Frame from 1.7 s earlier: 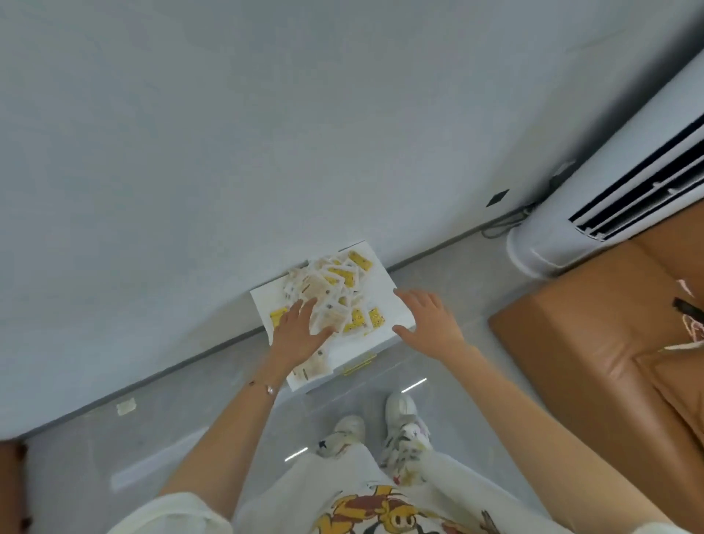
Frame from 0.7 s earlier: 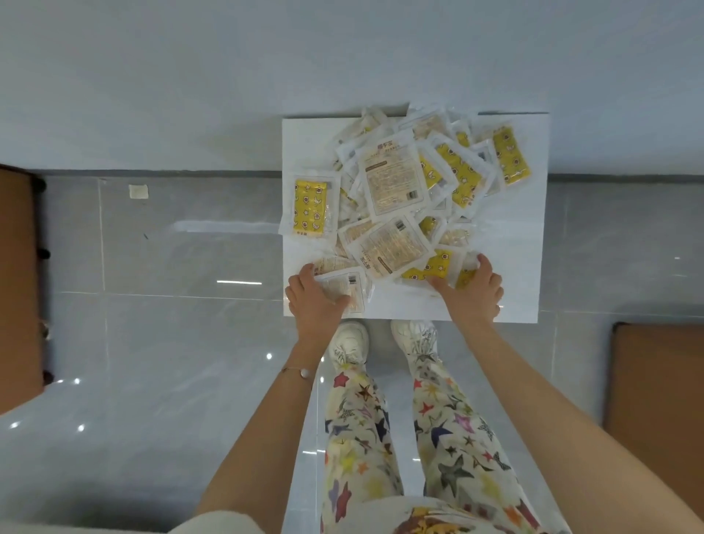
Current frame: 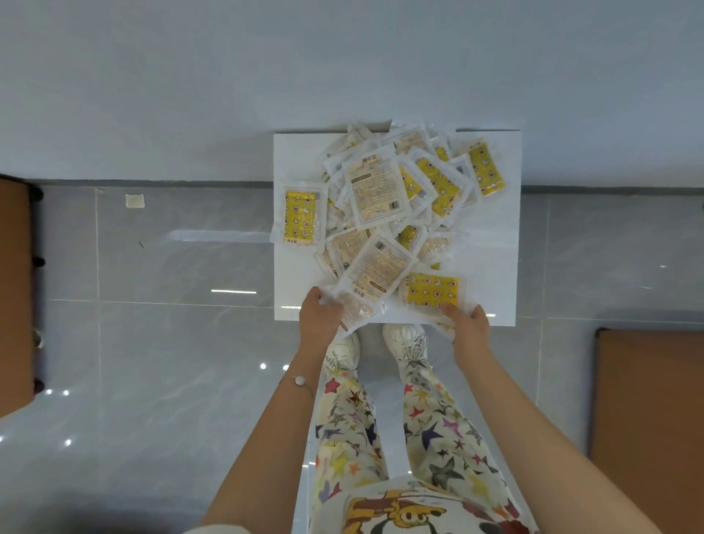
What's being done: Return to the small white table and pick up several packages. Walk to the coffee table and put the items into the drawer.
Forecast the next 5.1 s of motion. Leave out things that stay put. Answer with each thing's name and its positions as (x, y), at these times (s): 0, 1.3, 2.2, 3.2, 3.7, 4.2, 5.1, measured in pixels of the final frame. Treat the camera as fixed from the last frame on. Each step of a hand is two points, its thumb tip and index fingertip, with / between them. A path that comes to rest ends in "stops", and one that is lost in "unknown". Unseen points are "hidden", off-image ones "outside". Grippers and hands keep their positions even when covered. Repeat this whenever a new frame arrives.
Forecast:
bunch of beige-label packets: (348, 310) outside outside outside outside outside outside
bunch of yellow patterned packets: (430, 292) outside outside outside outside outside outside
left hand: (341, 303)/(331, 306) outside outside outside outside outside outside
right hand: (439, 306)/(449, 307) outside outside outside outside outside outside

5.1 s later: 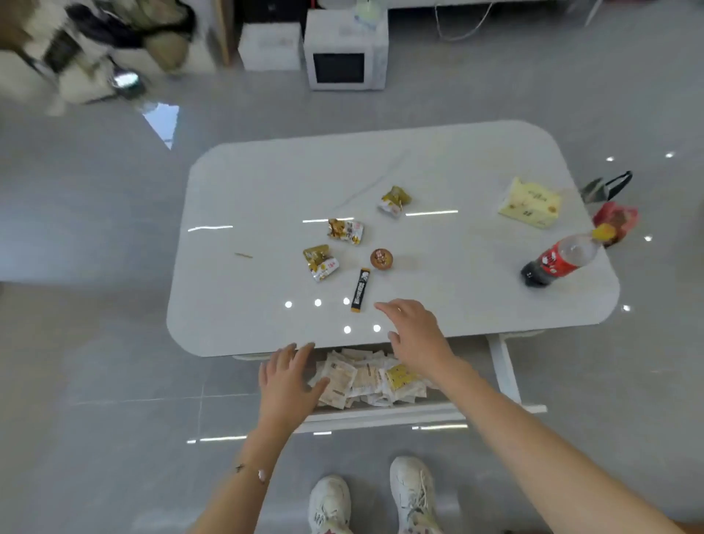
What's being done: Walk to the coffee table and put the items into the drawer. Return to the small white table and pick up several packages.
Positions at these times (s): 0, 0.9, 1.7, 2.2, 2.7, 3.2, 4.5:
left hand: (326, 373)/(310, 339) outside unknown
right hand: (392, 328)/(377, 298) outside unknown

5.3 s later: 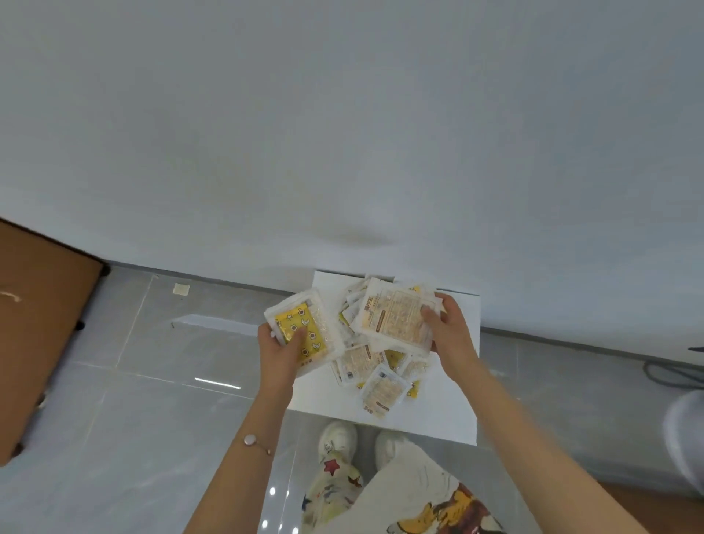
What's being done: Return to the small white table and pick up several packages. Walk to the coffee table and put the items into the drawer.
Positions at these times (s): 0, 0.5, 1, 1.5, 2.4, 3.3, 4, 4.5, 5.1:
bunch of yellow patterned packets: (301, 331) outside outside outside outside outside outside outside hidden
bunch of beige-label packets: (395, 315) (177, 435) outside outside outside outside outside outside hidden
left hand: (303, 328)/(285, 321) outside outside outside outside outside outside unknown
right hand: (425, 309)/(425, 297) (198, 418)/(197, 393) outside outside outside outside outside unknown

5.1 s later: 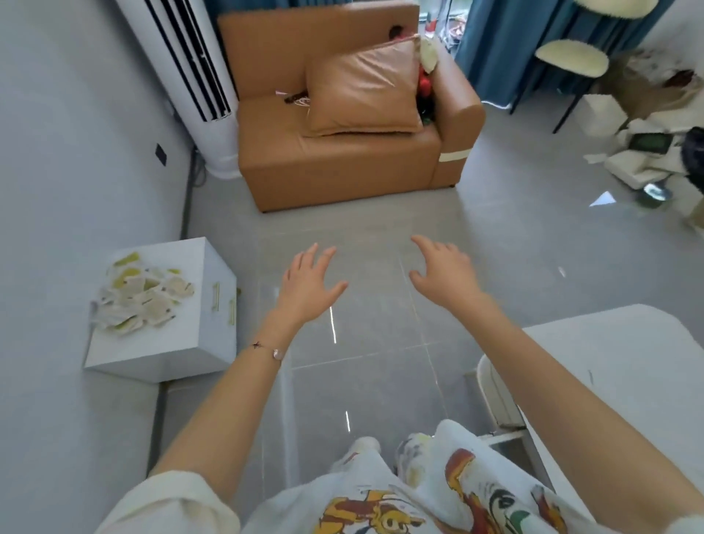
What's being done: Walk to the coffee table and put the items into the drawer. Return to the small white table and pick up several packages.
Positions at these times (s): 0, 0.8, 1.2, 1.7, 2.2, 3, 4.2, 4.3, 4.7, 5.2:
bunch of beige-label packets: (177, 286) (177, 286) (177, 286) (177, 286) (177, 286) (170, 303) (177, 301) (176, 301) (148, 298) (98, 303)
bunch of yellow patterned packets: hidden (126, 276) (126, 276) (126, 276) (126, 276) (135, 265) (141, 248) (143, 249) (120, 250) (58, 269)
left hand: (344, 278)/(331, 245) (195, 212)/(167, 204) (123, 244)/(95, 248) (125, 276)/(103, 288) (166, 280)/(143, 312) (171, 303)/(170, 312) (175, 300)/(172, 310) (175, 300)/(172, 310) (146, 295)/(148, 308) (95, 303)/(97, 322)
right hand: (411, 268)/(415, 235) (244, 174)/(230, 158) (171, 179)/(162, 172) (141, 226)/(136, 223) (133, 275)/(142, 267) (144, 265)/(145, 261) (149, 244)/(147, 241) (150, 246)/(149, 242) (130, 249)/(121, 245) (59, 262)/(47, 265)

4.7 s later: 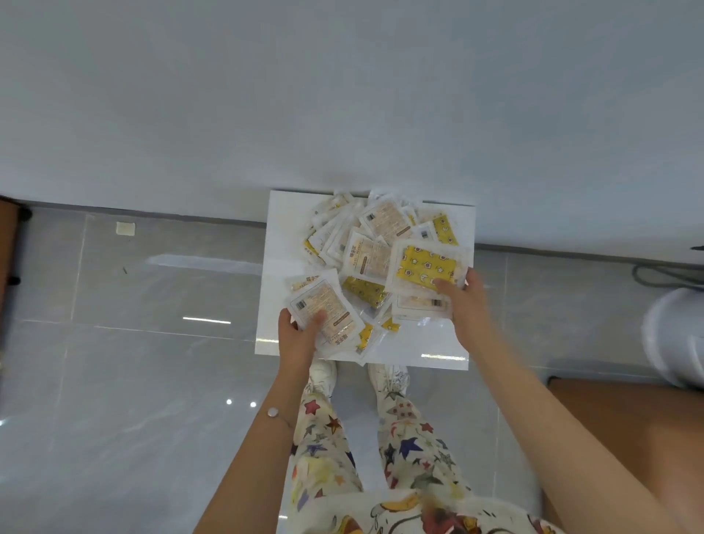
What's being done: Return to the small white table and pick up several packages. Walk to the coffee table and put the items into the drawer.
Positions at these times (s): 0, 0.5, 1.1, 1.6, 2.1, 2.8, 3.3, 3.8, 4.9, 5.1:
bunch of beige-label packets: (323, 312) (127, 405) outside outside outside outside outside outside outside hidden
bunch of yellow patterned packets: (427, 272) (261, 287) outside outside outside outside outside outside hidden hidden
left hand: (325, 313)/(310, 306) (97, 421)/(80, 402) outside outside outside outside outside outside unknown
right hand: (433, 281)/(445, 268) (276, 291)/(300, 241) outside outside outside outside outside outside unknown

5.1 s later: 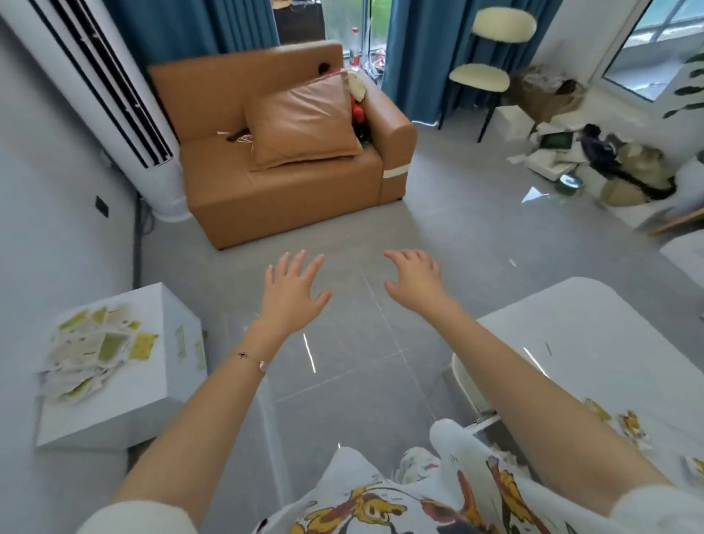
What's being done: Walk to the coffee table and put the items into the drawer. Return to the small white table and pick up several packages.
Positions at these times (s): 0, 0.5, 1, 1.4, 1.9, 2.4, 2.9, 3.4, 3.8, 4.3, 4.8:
bunch of yellow patterned packets: (142, 346) (142, 346) (142, 346) (142, 346) (142, 346) (142, 346) (136, 346) (92, 343) (101, 338) (85, 344) (49, 363)
bunch of beige-label packets: hidden (116, 313) (116, 313) (116, 313) (116, 313) (116, 313) (110, 305) (114, 301) (112, 300) (72, 305) (18, 321)
left hand: (329, 288)/(319, 252) (231, 251)/(212, 226) (165, 259)/(136, 249) (92, 290)/(68, 300) (106, 328)/(93, 353) (138, 333)/(115, 368) (132, 344)/(137, 350) (91, 341)/(90, 348) (96, 343)/(92, 348) (76, 349)/(68, 362) (44, 368)/(42, 376)
right hand: (389, 279)/(387, 251) (282, 238)/(269, 217) (196, 219)/(173, 204) (121, 243)/(98, 235) (123, 296)/(115, 294) (118, 318)/(96, 309) (116, 304)/(118, 298) (119, 300)/(118, 296) (115, 298)/(115, 295) (74, 304)/(71, 304) (15, 322)/(5, 328)

